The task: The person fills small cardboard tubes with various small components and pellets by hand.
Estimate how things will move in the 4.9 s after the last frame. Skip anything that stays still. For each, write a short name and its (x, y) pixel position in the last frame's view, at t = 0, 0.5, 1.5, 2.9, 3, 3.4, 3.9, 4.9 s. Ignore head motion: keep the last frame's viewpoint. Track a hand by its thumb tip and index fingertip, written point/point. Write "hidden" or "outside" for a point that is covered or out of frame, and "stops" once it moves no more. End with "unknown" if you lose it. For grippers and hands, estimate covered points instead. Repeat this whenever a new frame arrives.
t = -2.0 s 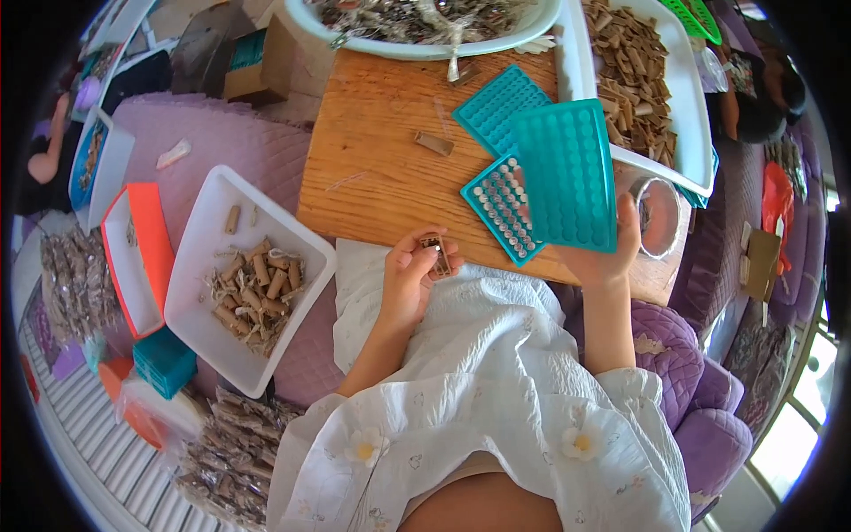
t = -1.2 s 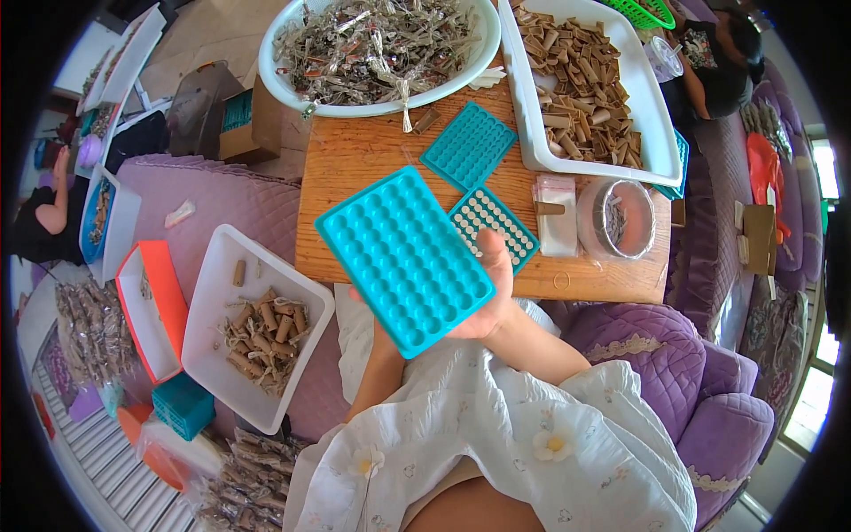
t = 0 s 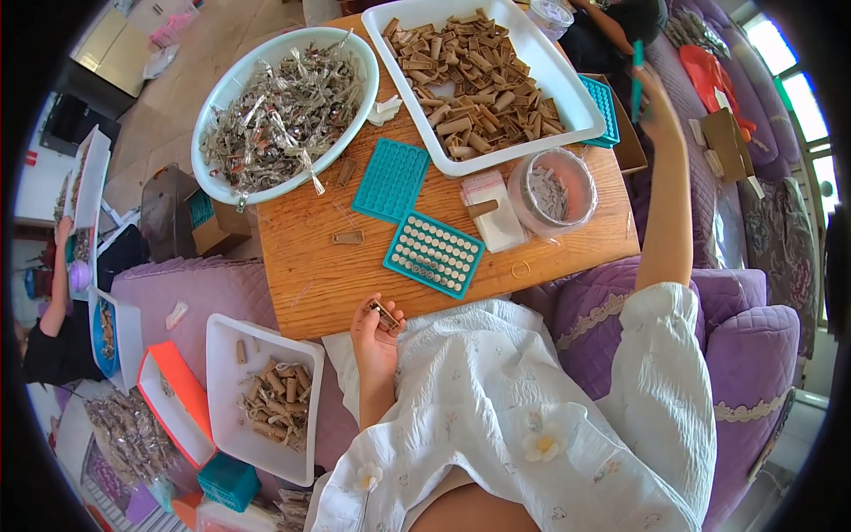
empty teal battery tray: (637, 81) (594, 108) (594, 118) stops
brown cork-shaped tube with wired insert: (383, 315) (386, 314) (410, 316) (434, 299) (435, 301) (430, 302) (425, 304) (447, 318)
left hand: (374, 311)/(376, 293) (375, 312)/(377, 294) (407, 315)/(410, 299) (438, 306)/(439, 288) (435, 305)/(438, 290) unknown
right hand: (647, 71)/(645, 70) (578, 102)/(590, 87) (484, 253)/(482, 245) (446, 299)/(442, 293) (455, 288)/(452, 279) (477, 243)/(476, 231) (458, 272)/(449, 257) (454, 280)/(436, 261)

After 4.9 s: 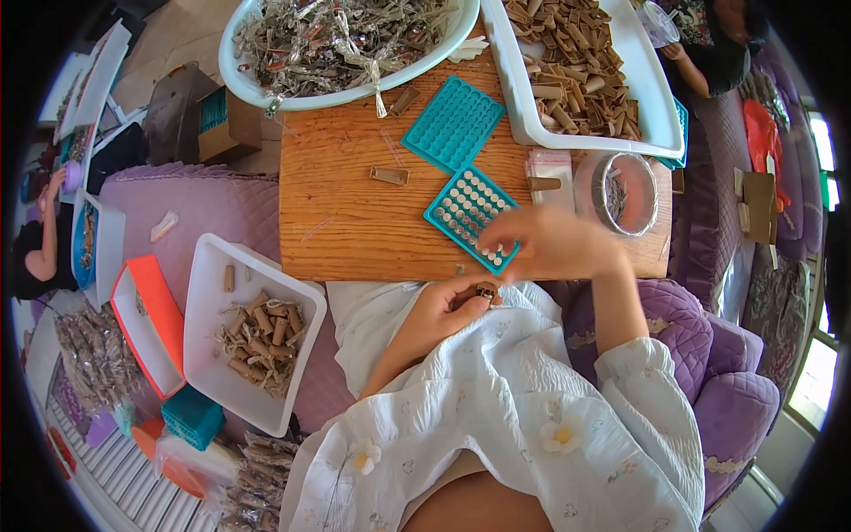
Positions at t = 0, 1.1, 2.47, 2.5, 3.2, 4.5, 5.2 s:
brown cork-shaped tube with wired insert: (485, 294) (410, 242) (414, 240) (408, 241) (402, 275) (418, 257) (416, 254)
brown tube cover half: hidden (472, 190) (414, 235) (410, 238) (402, 272) (419, 255) (419, 254)
left hand: (484, 301)/(494, 285) (390, 243)/(396, 215) (397, 253)/(423, 220) (386, 255)/(416, 221) (364, 251)/(415, 278) (405, 263)/(406, 231) (401, 253)/(408, 229)
right hand: (511, 258)/(496, 230) (496, 203)/(492, 184) (425, 253)/(419, 222) (429, 255)/(424, 226) (633, 177)/(632, 168) (643, 179)/(638, 176) (633, 183)/(629, 175)

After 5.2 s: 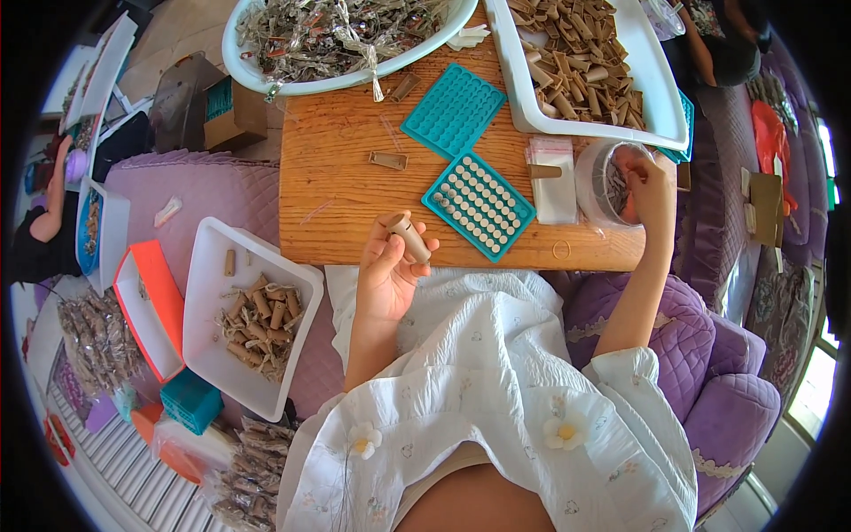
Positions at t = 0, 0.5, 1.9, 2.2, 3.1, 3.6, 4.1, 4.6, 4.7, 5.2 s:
brown cork-shaped tube with wired insert: (410, 238) (410, 237) hidden (415, 238) (416, 237) (417, 237) (431, 252) (423, 260) (424, 258) (429, 255)
brown tube cover half: (412, 238) (413, 237) hidden (418, 238) (419, 237) (419, 237) (433, 252) (426, 259) (426, 258) (433, 255)
small clear plastic tab: hidden hidden hidden hidden (633, 164) (647, 164) (489, 243) (445, 266) (446, 264) (451, 256)
right hand: (633, 172)/(629, 165) (629, 171)/(625, 166) (630, 174)/(624, 162) (635, 180)/(629, 167) (641, 167)/(642, 162) (652, 171)/(657, 168) (507, 246)/(502, 241) (458, 272)/(463, 284) (460, 265)/(464, 281) (468, 261)/(469, 277)

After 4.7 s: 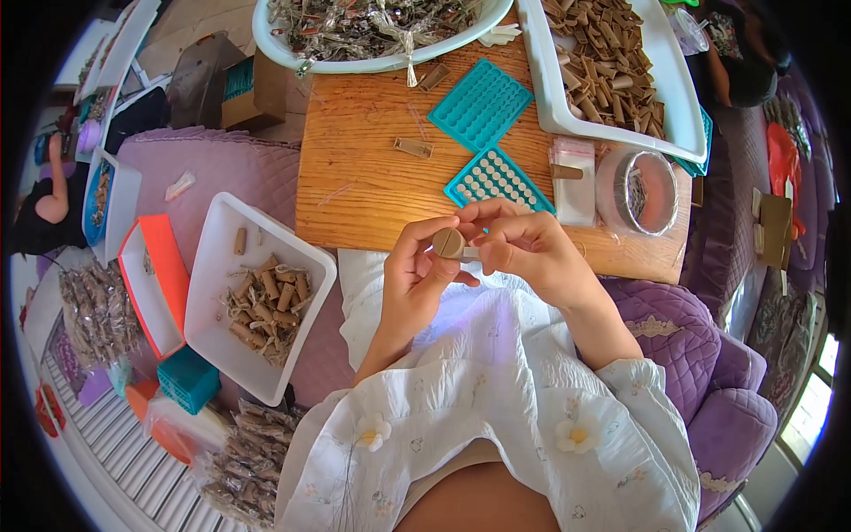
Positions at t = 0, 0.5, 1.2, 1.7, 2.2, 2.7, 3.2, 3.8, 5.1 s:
brown cork-shaped tube with wired insert: (448, 245) (453, 242) (461, 235) (468, 243) (464, 235) (464, 269) (469, 306) (234, 307) hidden
brown tube cover half: (451, 245) (457, 242) (465, 236) (471, 243) (465, 236) (465, 269) (470, 306) (234, 307) hidden
left hand: (455, 260)/(453, 218) (459, 259)/(453, 216) (468, 253)/(461, 212) (475, 258)/(467, 218) (471, 246)/(470, 211) (444, 280)/(451, 236) (490, 335)/(432, 313) (240, 302)/(240, 311) outside
right hand: (485, 254)/(488, 270) (493, 250)/(493, 267) (486, 247)/(479, 259) (489, 246)/(499, 262) (482, 241)/(486, 254) (478, 290)/(487, 263) (481, 314)/(490, 288) (573, 228)/(570, 219) (620, 53)/(629, 57)

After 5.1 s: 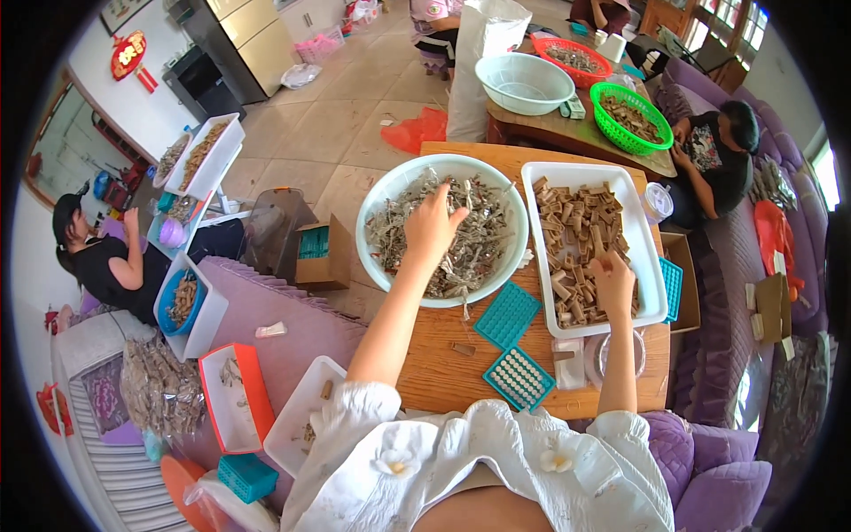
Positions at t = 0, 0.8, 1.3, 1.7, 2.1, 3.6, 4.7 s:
brown open tube shell: (597, 242) (622, 324) (604, 333) (599, 339) (597, 337) (738, 402) (707, 394)
silver wire bundle with small module: hidden hidden hidden hidden (425, 148) (417, 211) (415, 200)
left hand: (462, 209)/(446, 197) (453, 206)/(445, 186) (454, 155)/(434, 139) (449, 227)/(426, 207) (411, 132)/(413, 119) (408, 205)/(401, 198) (407, 215)/(405, 206)
right hand: (596, 264)/(603, 264) (619, 336)/(624, 333) (604, 345)/(609, 342) (600, 350)/(604, 348) (596, 348)/(602, 346) (732, 404)/(734, 398) (709, 390)/(709, 388)

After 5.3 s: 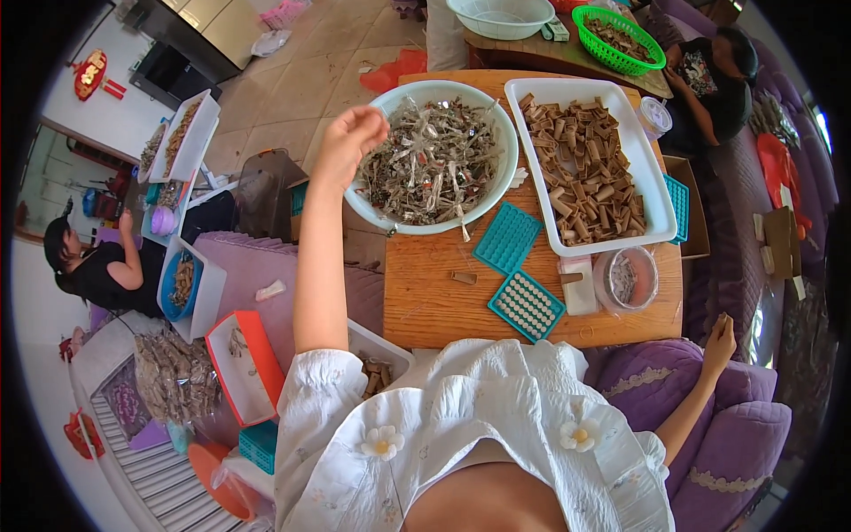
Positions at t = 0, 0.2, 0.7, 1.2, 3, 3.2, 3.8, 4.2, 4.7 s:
brown open tube shell: (721, 323) (718, 321) (714, 322) (712, 316) (479, 281) (478, 284) (481, 304) (478, 313) (466, 305)
silver wire bundle with small module: (402, 122) (400, 120) (383, 137) (457, 165) (477, 306) (477, 307) (475, 308) (476, 317) (462, 305)
left hand: (380, 123)/(381, 121) (370, 116)/(373, 113) (376, 143)/(370, 136) (454, 173)/(465, 167) (465, 287)/(460, 273) (466, 287)/(453, 266) (468, 313)/(485, 284) (478, 325)/(489, 291) (468, 309)/(475, 289)
right hand: (723, 317)/(723, 318) (720, 315)/(720, 317) (718, 313)/(717, 316) (713, 311)/(713, 313) (483, 279)/(476, 290) (482, 285)/(474, 296) (488, 311)/(474, 316) (487, 320)/(465, 312) (480, 316)/(485, 306)

